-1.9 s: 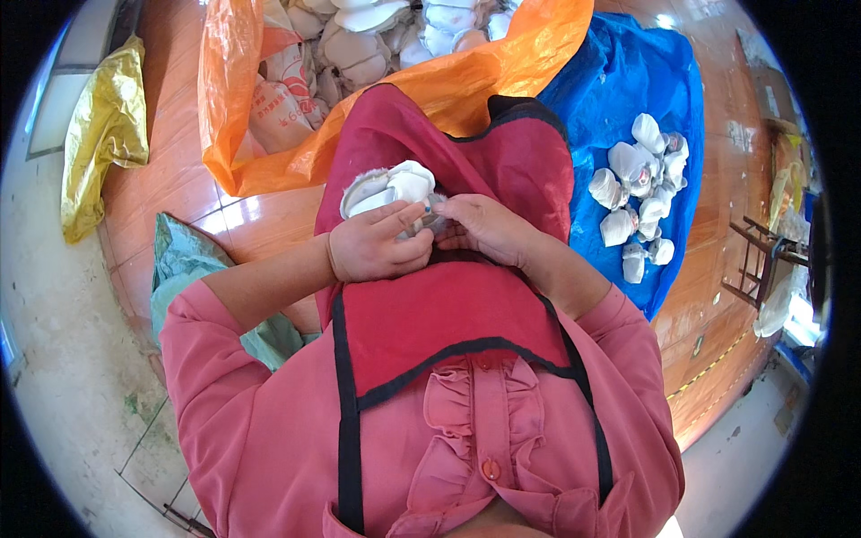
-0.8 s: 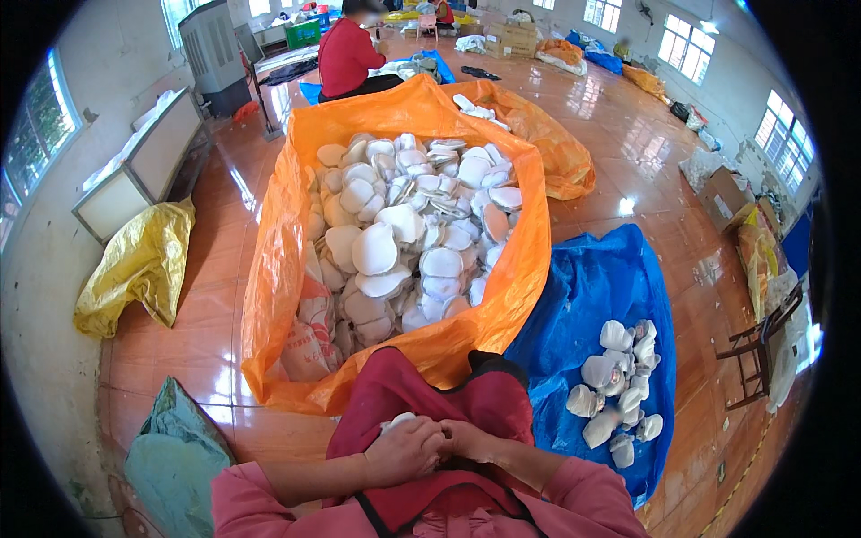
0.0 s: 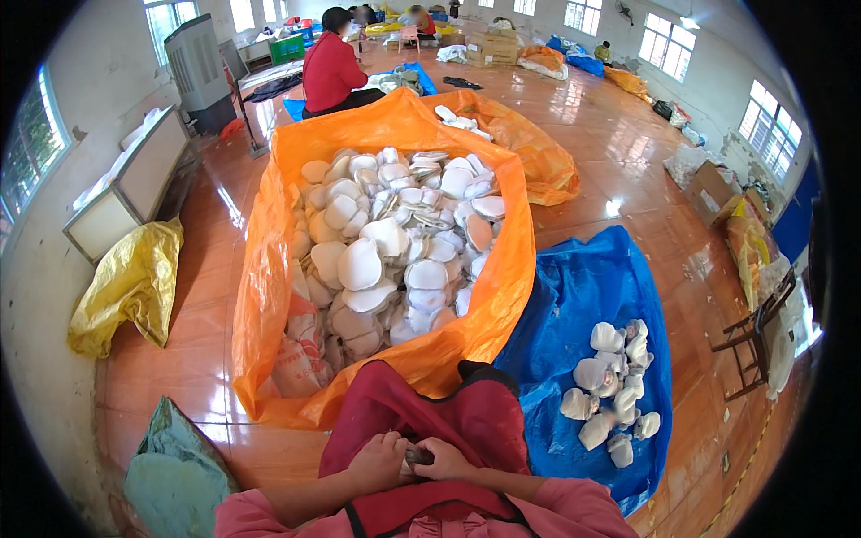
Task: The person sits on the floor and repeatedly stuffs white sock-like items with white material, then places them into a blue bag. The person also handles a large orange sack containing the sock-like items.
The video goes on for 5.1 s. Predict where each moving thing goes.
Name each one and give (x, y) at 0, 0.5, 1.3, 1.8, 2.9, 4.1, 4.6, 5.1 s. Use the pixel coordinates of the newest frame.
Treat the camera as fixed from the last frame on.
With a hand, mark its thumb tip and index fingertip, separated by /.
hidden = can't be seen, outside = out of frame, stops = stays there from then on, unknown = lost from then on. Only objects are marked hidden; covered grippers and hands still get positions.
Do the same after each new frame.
white and grey plush doll skin: (412, 456) (408, 455) (429, 466) (433, 473) (419, 448) (410, 442) (403, 456) (410, 450)
left hand: (416, 474)/(406, 446) (415, 474)/(401, 445) (419, 473)/(420, 458) (420, 478)/(422, 463) (433, 468)/(412, 435) (412, 457)/(406, 417) (405, 455)/(394, 400) (399, 436)/(389, 424)
right hand: (412, 469)/(414, 448) (400, 462)/(410, 451) (424, 479)/(430, 470) (435, 485)/(444, 473) (415, 431)/(415, 423) (409, 421)/(403, 426) (403, 448)/(394, 435) (406, 433)/(399, 425)

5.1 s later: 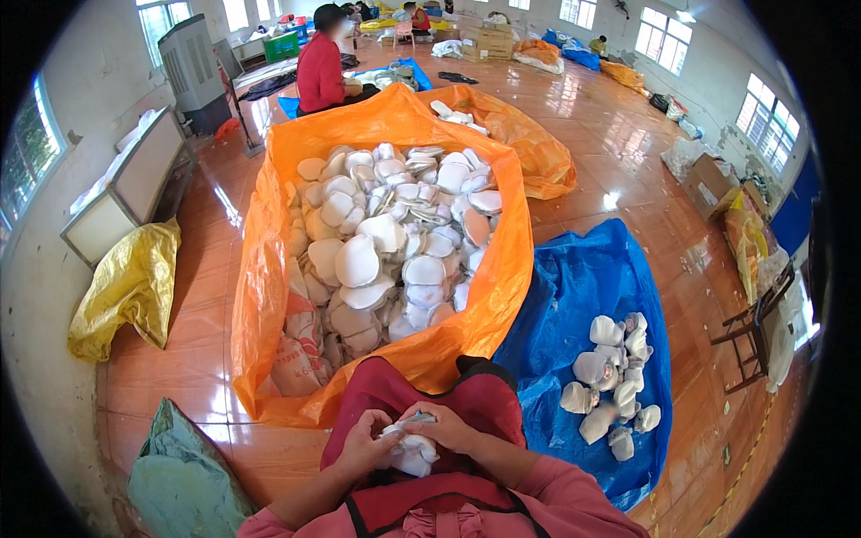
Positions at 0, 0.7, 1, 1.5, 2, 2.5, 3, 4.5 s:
white and grey plush doll skin: (410, 447) (422, 440) (421, 430) (419, 436) (422, 435) (424, 437) (416, 431) (423, 415)
left hand: (399, 433)/(389, 421) (412, 429)/(404, 433) (412, 422)/(404, 413) (411, 432)/(397, 422) (413, 431)/(406, 420) (415, 434)/(409, 423) (401, 413)/(394, 411) (424, 417)/(407, 407)
right hand: (406, 429)/(400, 422) (412, 412)/(407, 412) (415, 401)/(415, 399) (410, 405)/(412, 403) (413, 397)/(414, 402) (411, 396)/(413, 403) (418, 390)/(401, 388) (418, 384)/(429, 374)

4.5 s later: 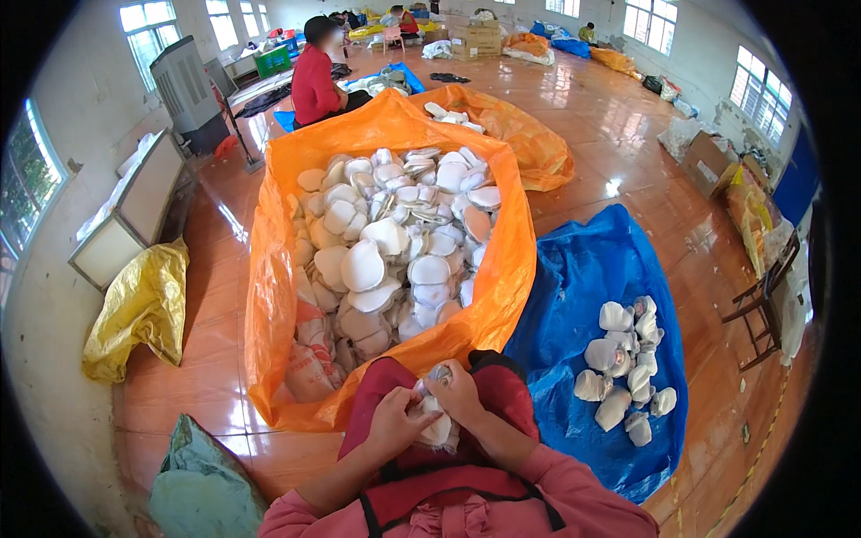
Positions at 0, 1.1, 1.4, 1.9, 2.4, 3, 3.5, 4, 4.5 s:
white and grey plush doll skin: (435, 410) (440, 385) (435, 399) (433, 410) (429, 410) (438, 395) (427, 388) (435, 399) (436, 395)
left hand: (435, 413)/(418, 403) (439, 422)/(444, 414) (424, 409)/(425, 393) (416, 408)/(419, 395) (425, 410)/(418, 401) (432, 411)/(421, 405) (407, 388)/(401, 387) (413, 397)/(408, 393) (417, 396)/(406, 399)
right hand: (427, 380)/(438, 370) (442, 362)/(440, 361) (447, 356)/(439, 354) (446, 401)/(439, 353) (432, 392)/(442, 359) (428, 378)/(449, 356) (439, 362)/(436, 357) (437, 381)/(429, 369) (429, 383)/(437, 364)

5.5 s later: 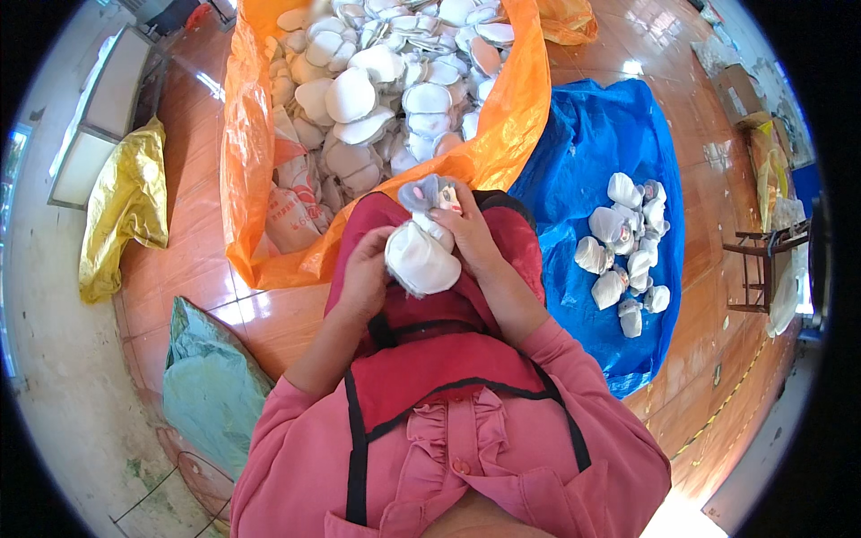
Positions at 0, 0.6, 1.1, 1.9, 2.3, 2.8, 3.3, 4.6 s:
white and grey plush doll skin: (425, 241) (431, 244) (434, 251) (430, 246) (429, 262) (420, 261) (425, 265) (431, 237)
left hand: (393, 244)/(399, 229) (416, 259)/(413, 231) (419, 272)/(421, 247) (449, 289)/(435, 270) (434, 309)/(433, 292) (406, 250)/(409, 236) (413, 249)/(410, 239) (412, 223)/(405, 209)
right hand: (433, 212)/(432, 184) (437, 202)/(425, 207) (429, 210)/(419, 213) (425, 217)/(411, 221) (419, 234)/(405, 237) (439, 252)/(418, 226) (425, 261)/(424, 240) (439, 220)/(441, 202)

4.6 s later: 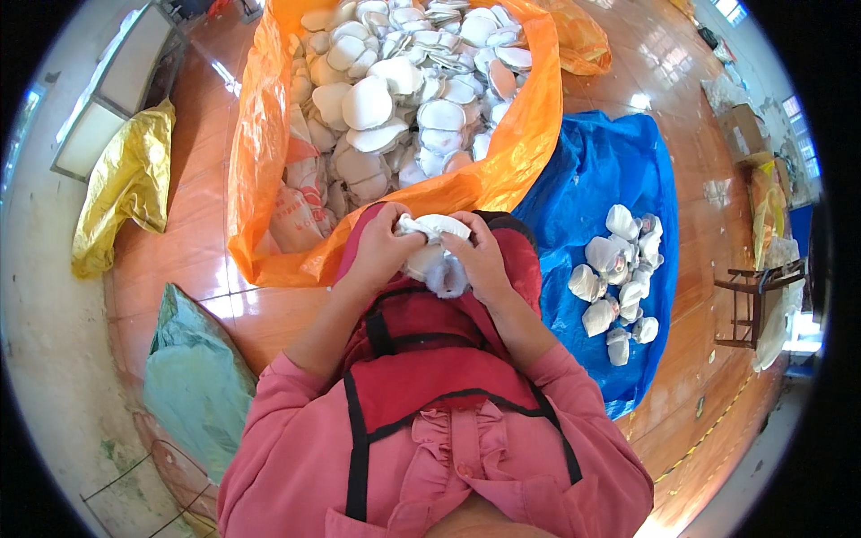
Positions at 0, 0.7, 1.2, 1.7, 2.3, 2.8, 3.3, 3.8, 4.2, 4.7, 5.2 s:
white and grey plush doll skin: (436, 252) (440, 253) (430, 271) (441, 273) (429, 242) (447, 241) (430, 235) (430, 246) (431, 267) (430, 276) (432, 286)
left hand: (419, 236)/(413, 221) (432, 247)/(435, 228) (424, 262)/(425, 243) (432, 277)/(424, 254) (409, 235)/(399, 210) (426, 266)/(419, 230) (420, 238)/(409, 217) (411, 255)/(398, 244) (422, 286)/(431, 259) (414, 260)/(433, 261) (429, 251)/(439, 259)
right hand: (446, 236)/(448, 218) (460, 230)/(449, 212) (435, 263)/(431, 232) (438, 259)/(440, 235) (434, 250)/(447, 222) (470, 240)/(486, 215) (461, 243)/(470, 224) (458, 247)/(459, 230) (445, 294)/(440, 238) (451, 293)/(441, 240) (454, 307)/(440, 246)

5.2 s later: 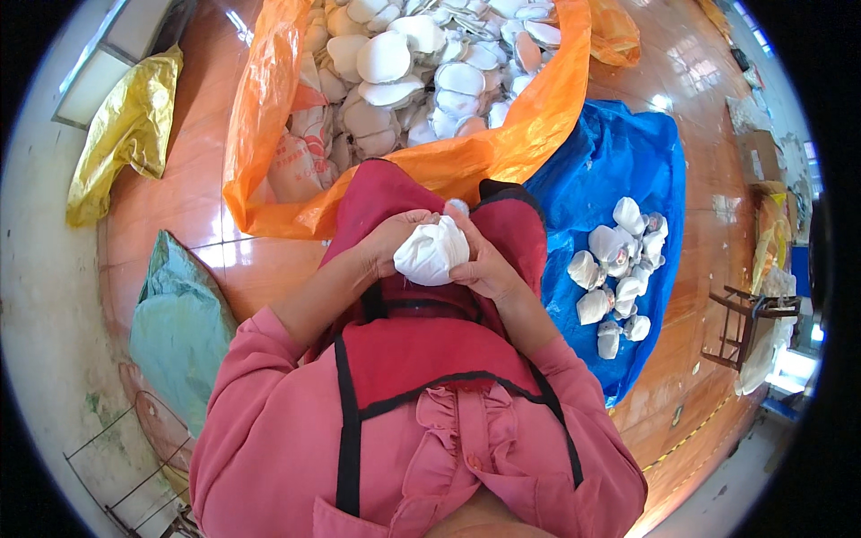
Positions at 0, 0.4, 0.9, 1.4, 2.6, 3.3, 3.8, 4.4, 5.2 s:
white and grey plush doll skin: (433, 250) (434, 236) (444, 223) (441, 226) (428, 250) (425, 247) (448, 245) (440, 248) (431, 267)
left hand: (434, 213)/(443, 223) (412, 198)/(416, 210) (406, 218)/(412, 226) (411, 221)/(411, 219) (422, 214)/(426, 213) (424, 225)/(420, 206) (414, 237)/(421, 227) (416, 248)/(438, 238) (426, 261)/(439, 251)
right hand: (454, 275)/(445, 210) (452, 252)/(453, 204) (458, 234)/(455, 211) (465, 226)/(456, 207) (445, 242)/(447, 231) (447, 239)/(445, 224) (470, 226)/(455, 215) (464, 231)/(461, 211) (446, 239)/(444, 234)

